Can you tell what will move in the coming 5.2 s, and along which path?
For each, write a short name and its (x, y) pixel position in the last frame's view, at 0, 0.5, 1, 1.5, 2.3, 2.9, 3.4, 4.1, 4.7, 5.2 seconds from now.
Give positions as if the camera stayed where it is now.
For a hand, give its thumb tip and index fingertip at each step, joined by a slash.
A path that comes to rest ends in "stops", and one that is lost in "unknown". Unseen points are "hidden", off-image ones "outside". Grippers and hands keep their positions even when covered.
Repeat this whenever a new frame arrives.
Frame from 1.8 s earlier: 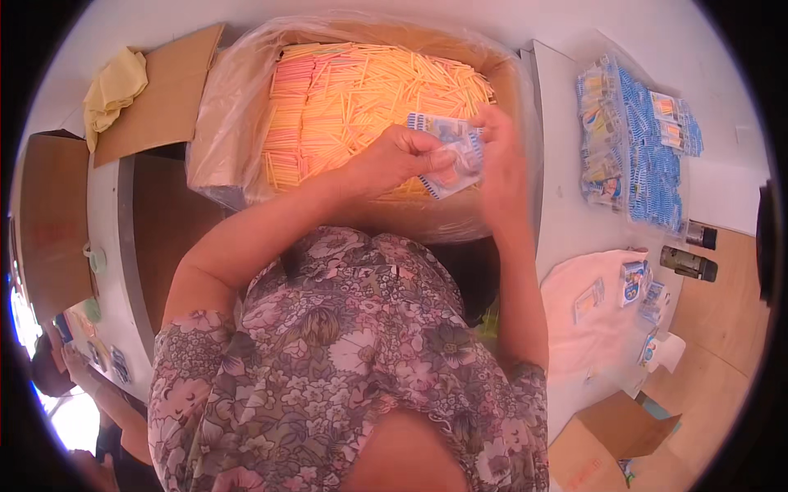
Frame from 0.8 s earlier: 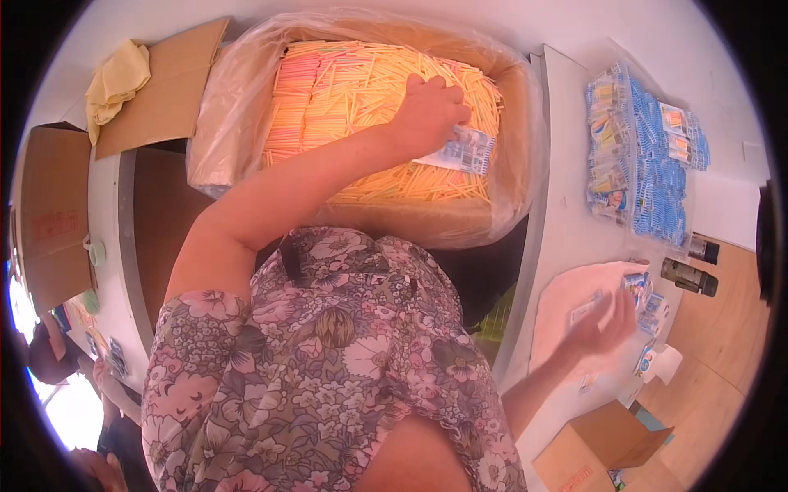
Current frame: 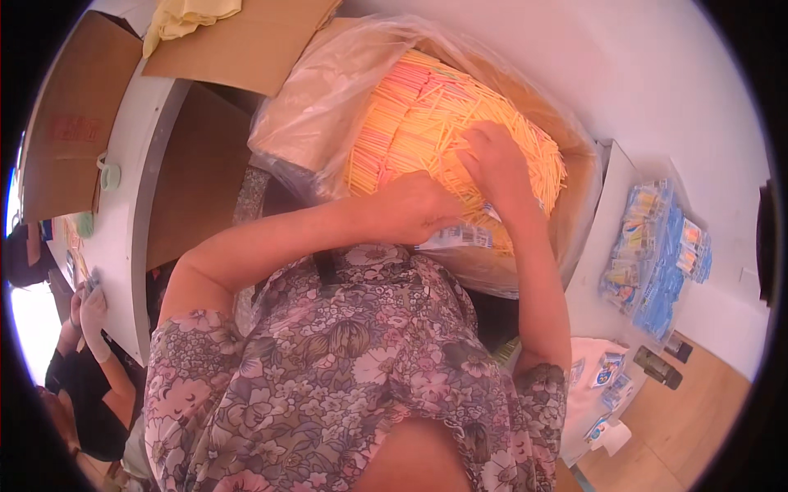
clear blue-striped packet: (457, 236) (456, 218) (459, 205) (455, 211) (459, 227) (460, 228) (459, 195) (501, 254) (497, 225) (500, 218)
bunch of pink and yellow sticks: hidden hidden hidden (474, 107) (417, 88) (455, 102) (506, 142) (521, 221) (550, 252) (515, 254)
left hand: (449, 225)/(447, 221) (449, 214)/(447, 210) (450, 205)/(446, 203) (440, 204)/(439, 202) (450, 222)/(444, 216) (444, 223)/(444, 217) (447, 191)/(450, 196) (493, 236)/(504, 225) (478, 208)/(486, 207) (480, 210)/(488, 204)
right hand: (471, 147)/(473, 136) (415, 107)/(421, 98) (419, 99)/(420, 95) (470, 88)/(468, 94) (414, 114)/(416, 111) (444, 90)/(434, 95) (509, 110)/(495, 120) (499, 198)/(513, 200) (556, 204)/(554, 217) (519, 223)/(523, 226)

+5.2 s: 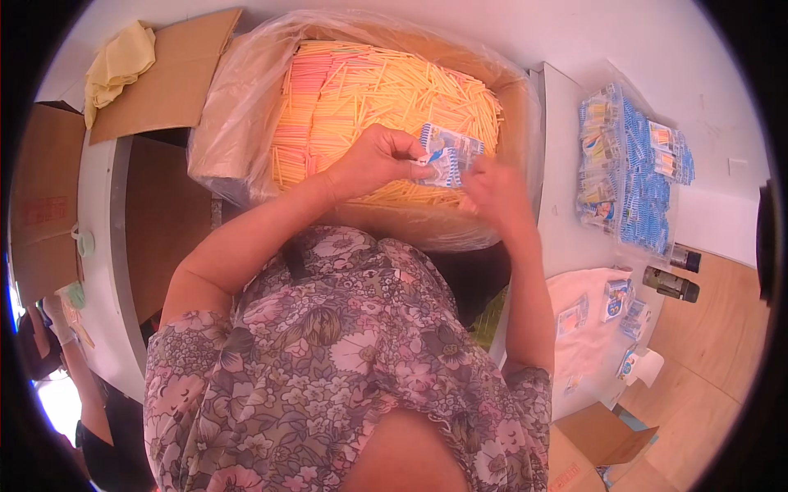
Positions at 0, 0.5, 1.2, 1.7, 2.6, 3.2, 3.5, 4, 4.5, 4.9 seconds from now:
clear blue-striped packet: (437, 167) (435, 167) (446, 157) (581, 312) stops
clear blue-striped packet: (456, 143) (456, 143) (452, 145) (450, 147) (435, 180) (457, 156) (458, 154) (460, 147) (455, 152) (459, 155)
bunch of pink and yellow sticks: (472, 200) (472, 165) (442, 162) (581, 312) stops
bunch of yellow sticks: hidden hidden hidden hidden hidden hidden hidden (472, 67) (453, 86) (472, 87)
left hand: (425, 170)/(432, 163) (427, 173)/(433, 168) (432, 155)/(440, 158) (431, 141)/(439, 126) (431, 172)/(434, 161) (440, 177)/(461, 165) (447, 178)/(473, 164) (446, 175)/(462, 166) (451, 185)/(457, 179) (452, 190)/(461, 182)
right hand: (472, 173)/(478, 175) (475, 130)/(481, 145) (476, 139)/(487, 116) (587, 301)/(606, 291) (454, 168)/(465, 171) (449, 83)/(461, 80) (453, 86)/(458, 84) (469, 81)/(476, 83) (448, 74)/(445, 77) (460, 89)/(456, 92)

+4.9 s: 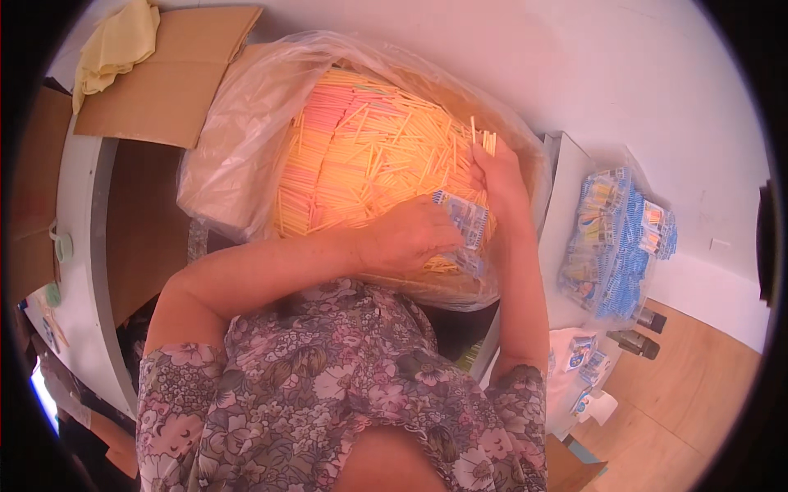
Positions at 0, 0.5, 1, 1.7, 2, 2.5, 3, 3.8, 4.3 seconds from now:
clear blue-striped packet: (461, 221) (464, 229) (461, 229) (436, 214) (442, 181) (443, 184) (446, 184) (440, 241) (432, 257)
bunch of yellow sticks: (485, 141) (458, 143) (471, 146) (478, 194) (480, 218) (483, 137) (491, 139) (476, 178) (462, 213)
left hand: (446, 249)/(456, 243) (446, 250)/(464, 244) (450, 243)/(457, 239) (442, 201)/(446, 202) (437, 174)/(446, 171) (434, 169)/(442, 166) (435, 168)/(446, 165) (443, 232)/(445, 231) (432, 251)/(441, 249)
right hand: (473, 142)/(468, 143) (447, 148)/(464, 145) (463, 154)/(460, 153) (449, 216)/(441, 219) (474, 181)/(466, 192) (480, 144)/(473, 139) (472, 121)/(472, 132) (489, 162)/(471, 188) (481, 186)/(465, 204)

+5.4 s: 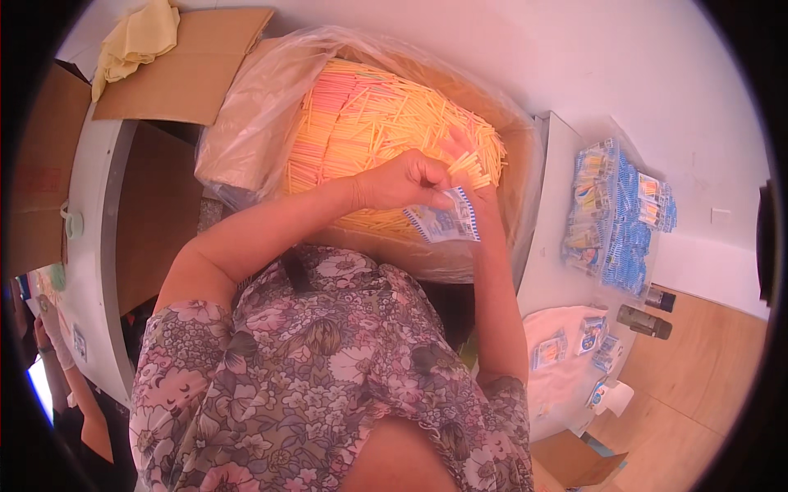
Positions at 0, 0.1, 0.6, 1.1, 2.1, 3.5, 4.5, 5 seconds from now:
clear blue-striped packet: (443, 216) (445, 216) (445, 212) (447, 199) (437, 176) (446, 180) (452, 190) (482, 210)
bunch of yellow sticks: (464, 170) (465, 172) (476, 165) (500, 156) (488, 180) (502, 195) (470, 183) (517, 294)
left hand: (448, 210)/(450, 207) (448, 207)/(451, 203) (448, 201)/(452, 194) (445, 191)/(447, 187) (434, 166)/(436, 167) (445, 167)/(445, 176) (443, 183)/(447, 184) (435, 197)/(440, 188)
right hand: (464, 165)/(460, 137) (476, 161)/(478, 139) (464, 147)/(470, 158) (480, 143)/(486, 156) (486, 150)/(487, 166) (514, 164)/(514, 174) (473, 156)/(481, 163) (479, 215)/(488, 204)

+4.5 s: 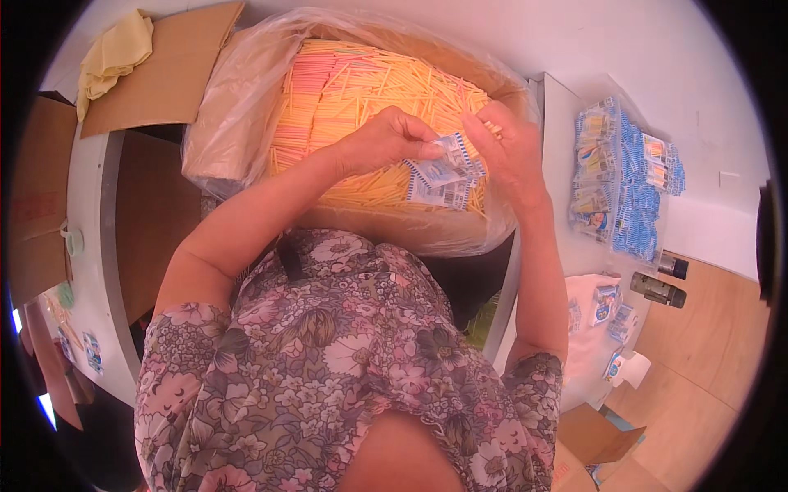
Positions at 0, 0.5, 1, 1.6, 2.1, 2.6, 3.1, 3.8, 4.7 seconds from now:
clear blue-striped packet: (448, 161) (505, 188) (562, 323) (570, 326) (586, 327) (562, 330) (558, 328) (565, 331) (607, 307)
clear blue-striped packet: (440, 192) (440, 192) (440, 192) (440, 192) (440, 192) (440, 192) (440, 192) (440, 192) (434, 177)
bunch of yellow sticks: (465, 153) (537, 280) (556, 325) (565, 324) (580, 328) (557, 330) (553, 328) (560, 330) (600, 306)
left hand: (438, 155)/(442, 156) (430, 170)/(435, 160) outside/(487, 484) (452, 489)/(494, 484) (505, 469)/(492, 472) (481, 487)/(523, 473) (466, 486)/(505, 476) (475, 485)/(512, 478) (429, 169)/(435, 149)
right hand: (466, 124)/(476, 131) (479, 186)/(488, 174) (565, 319)/(576, 308) (568, 326)/(582, 321) (584, 319)/(597, 303) (559, 321)/(570, 315) (556, 323)/(572, 312) (559, 329)/(572, 325) (615, 311)/(628, 310)

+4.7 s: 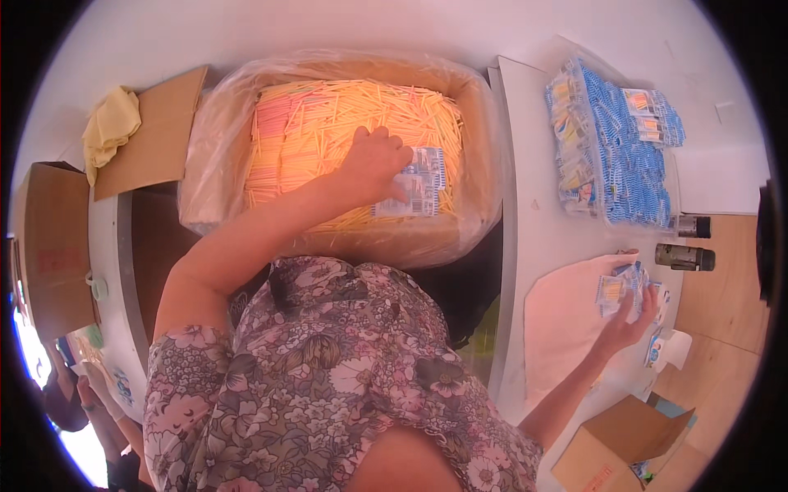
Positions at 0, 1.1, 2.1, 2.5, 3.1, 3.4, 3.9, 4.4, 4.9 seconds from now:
clear blue-striped packet: (408, 193) (274, 103) (352, 190) (355, 191) (353, 182) (353, 182) (330, 125) (384, 171) (388, 171)
bunch of yellow sticks: hidden hidden hidden (330, 142) (321, 137) (333, 132) (403, 211) (444, 172) (440, 198)
left hand: (401, 187)/(402, 165) (255, 109)/(269, 99) (330, 187)/(329, 180) (329, 184)/(334, 175) (326, 174)/(331, 167) (334, 178)/(343, 170) (307, 128)/(326, 123) (367, 163)/(374, 163) (367, 157)/(372, 163)
right hand: (634, 293)/(648, 288) (335, 166)/(339, 162) (346, 170)/(340, 154) (340, 158)/(341, 138) (347, 146)/(350, 153) (312, 135)/(327, 137) (393, 192)/(404, 195) (429, 139)/(440, 153) (422, 179)/(432, 186)

